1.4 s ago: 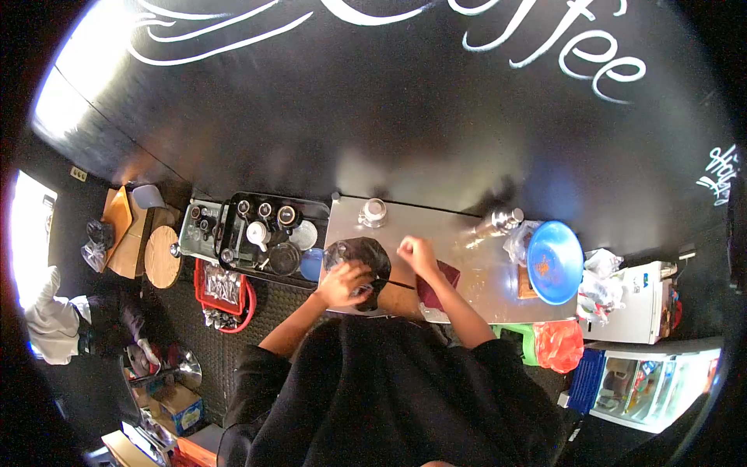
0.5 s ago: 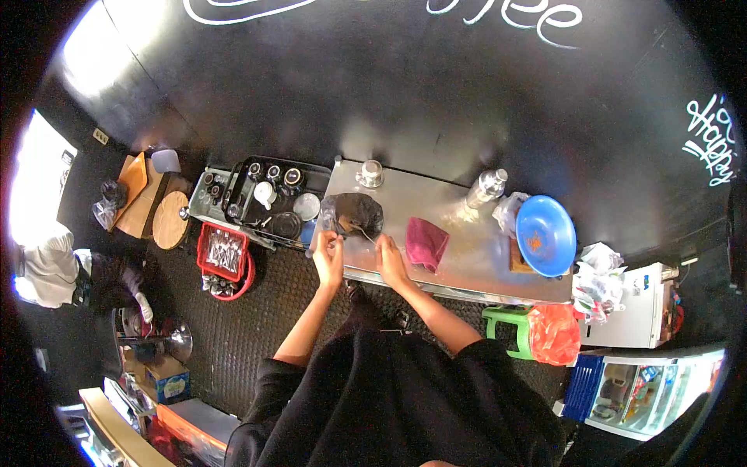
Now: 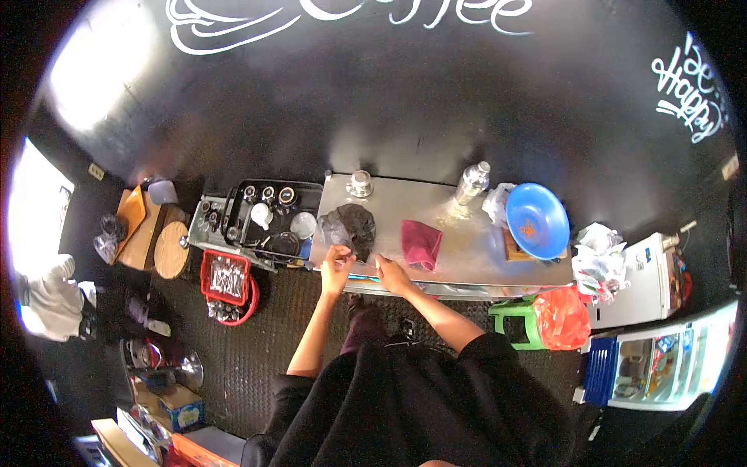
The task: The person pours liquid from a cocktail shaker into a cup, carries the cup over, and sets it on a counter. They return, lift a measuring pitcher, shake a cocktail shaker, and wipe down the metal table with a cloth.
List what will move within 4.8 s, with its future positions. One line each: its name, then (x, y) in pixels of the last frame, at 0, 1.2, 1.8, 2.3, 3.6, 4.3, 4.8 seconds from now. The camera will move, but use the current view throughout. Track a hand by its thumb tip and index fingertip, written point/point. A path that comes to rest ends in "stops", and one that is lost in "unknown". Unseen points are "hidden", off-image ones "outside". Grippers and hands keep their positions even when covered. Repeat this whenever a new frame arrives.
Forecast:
black plastic bag: (349, 229) (379, 225) (377, 236) (378, 235) (389, 239) stops
metal spoon: (366, 260) (453, 254) stops
left hand: (354, 257)/(348, 251) (365, 212)/(363, 207) (366, 236)/(366, 235) (366, 239)/(363, 235) (382, 210)/(384, 215) (401, 230)/(403, 223) (392, 238)/(393, 232)
right hand: (379, 268)/(378, 262) (457, 261)/(467, 256) (379, 223)/(385, 220) (386, 235)/(386, 230) (397, 219)/(397, 212) (399, 224)/(398, 212) (396, 217)/(397, 227)

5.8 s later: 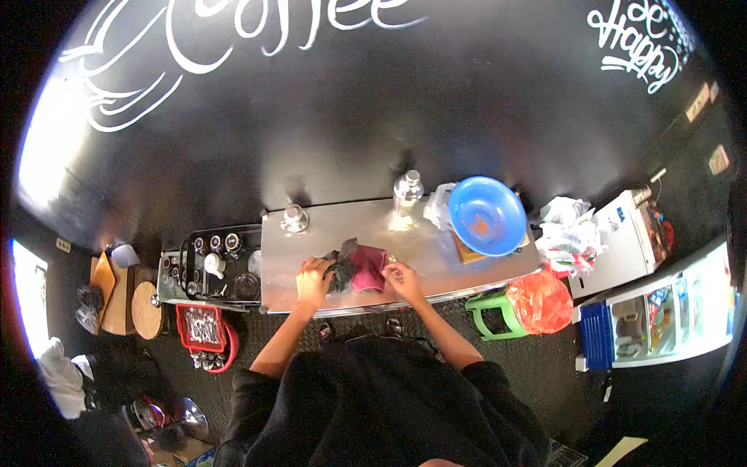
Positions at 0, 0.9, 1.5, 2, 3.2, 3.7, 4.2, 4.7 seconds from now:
black plastic bag: (341, 266) (474, 269) (484, 269) stops
metal spoon: (394, 260) (394, 260) (394, 260) (400, 264) (459, 249) stops
left hand: (332, 274)/(332, 263) (382, 277)/(376, 254) (368, 283)/(359, 261) (350, 265)/(343, 263) (383, 288)/(379, 265) (379, 294)/(375, 273) (377, 295)/(375, 273) (381, 278)/(372, 273)
right hand: (385, 273)/(388, 267) (477, 277)/(488, 270) (488, 279)/(512, 271) (407, 271)/(410, 264) (458, 268)/(458, 262) (460, 264)/(460, 259) (453, 260)/(455, 259) (457, 265)/(459, 259)

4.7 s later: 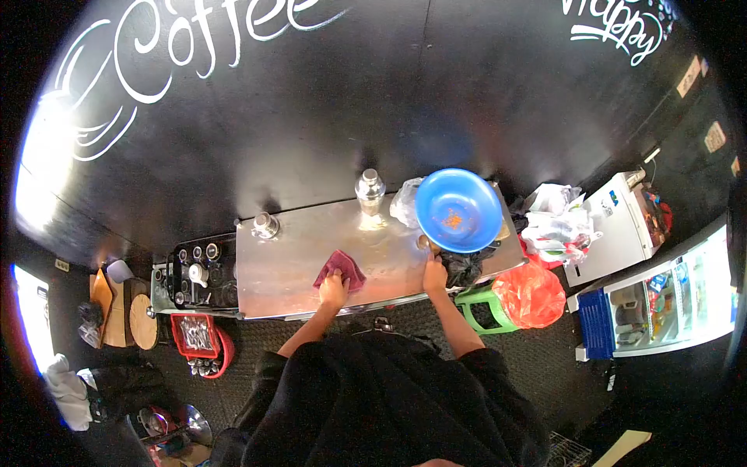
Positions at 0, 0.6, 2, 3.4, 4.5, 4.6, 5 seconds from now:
maroon cloth: (340, 272) (346, 273) (383, 266) (383, 268) (375, 267) (381, 266) (383, 262)
left hand: (349, 280)/(340, 276) (358, 282)/(345, 272) (375, 273)/(373, 263) (385, 270)/(379, 262) (367, 296)/(356, 265) (374, 299)/(363, 265) (365, 304)/(365, 281)
right hand: (429, 263)/(431, 257) (428, 262)/(432, 256) (374, 272)/(385, 255) (396, 255)/(395, 255) (376, 262)/(400, 250) (383, 256)/(408, 245) (383, 251)/(414, 243)

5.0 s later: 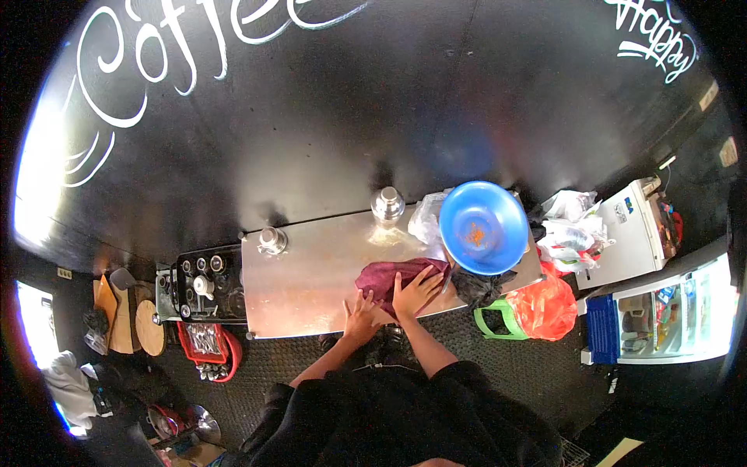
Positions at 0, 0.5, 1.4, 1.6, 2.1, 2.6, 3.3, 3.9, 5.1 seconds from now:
maroon cloth: (400, 284) (399, 271) (375, 270) (369, 268) (353, 256) (341, 251) (327, 252) (315, 253) (259, 274)
small steel shaker top: (272, 242) (272, 242) (272, 242) (272, 242) (272, 242) (272, 242) (274, 239) (239, 270) (213, 306)
left hand: (381, 325)/(381, 301) (377, 320)/(383, 296) (364, 326)/(370, 302) (360, 324)/(364, 300) (344, 321)/(346, 290) (323, 309)/(328, 286) (285, 250)/(264, 229) (250, 280)/(230, 263) (227, 313)/(203, 301)
right hand: (400, 272)/(434, 265) (395, 261)/(421, 238) (369, 261)/(377, 238) (365, 258)/(372, 235) (346, 250)/(354, 223) (333, 246)/(344, 216) unknown

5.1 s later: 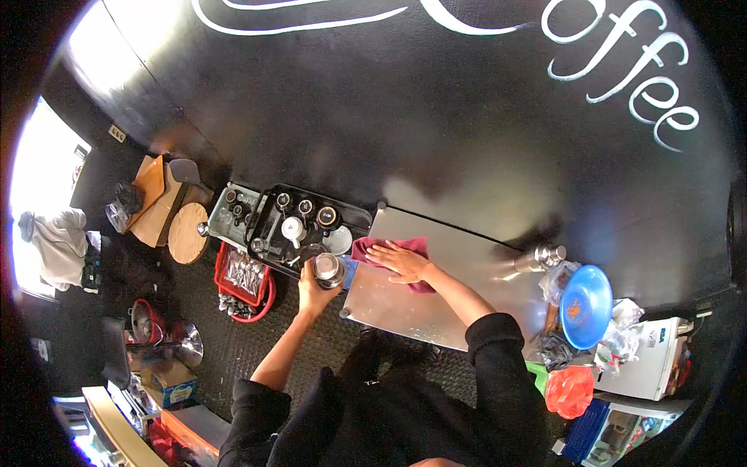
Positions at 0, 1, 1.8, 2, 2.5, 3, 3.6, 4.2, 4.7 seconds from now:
maroon cloth: (394, 258) (410, 304) (440, 309) (468, 316) (503, 318) (523, 316) (510, 299) (483, 311) (507, 346)
small steel shaker top: (328, 270) (329, 293) (374, 286) (384, 286) (410, 271) (417, 256) stops
left hand: (341, 284)/(316, 258) (342, 309)/(316, 284) (384, 301)/(363, 275) (393, 300)/(374, 277) (416, 285)/(402, 261) (427, 277)/(397, 246) (427, 311)/(408, 289) (461, 338)/(465, 329) (496, 341)/(489, 332)
right hand: (389, 282)/(368, 255) (401, 343)/(375, 333) (420, 328)/(418, 308) (449, 332)/(448, 313) (473, 336)/(484, 315) (506, 337)/(509, 320) (489, 304)/(493, 286) (488, 350)/(491, 341) (524, 348)/(527, 339)

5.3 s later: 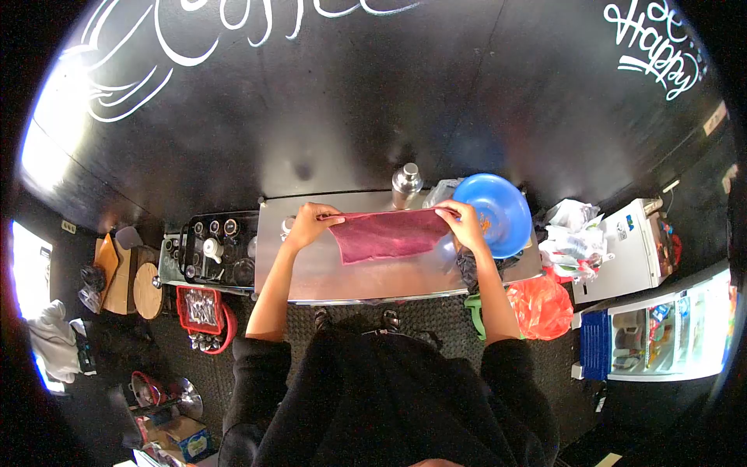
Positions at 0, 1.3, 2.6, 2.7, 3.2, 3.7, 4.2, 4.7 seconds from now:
maroon cloth: (389, 235) (381, 258) (393, 228) (391, 230) (371, 237) (392, 276) (415, 251) (385, 241)
left hand: (343, 220)/(340, 216) (371, 253)/(360, 244) (392, 229)/(381, 207) (389, 231)/(379, 209) (368, 242)/(356, 224) (390, 280)/(375, 256) (412, 253)/(402, 230) (382, 247)/(371, 224)
right hand: (437, 212)/(435, 210) (390, 262)/(404, 244) (395, 225)/(416, 209) (391, 226)/(410, 209) (367, 238)/(372, 213) (392, 276)/(412, 257) (416, 245)/(445, 232) (382, 240)/(404, 217)

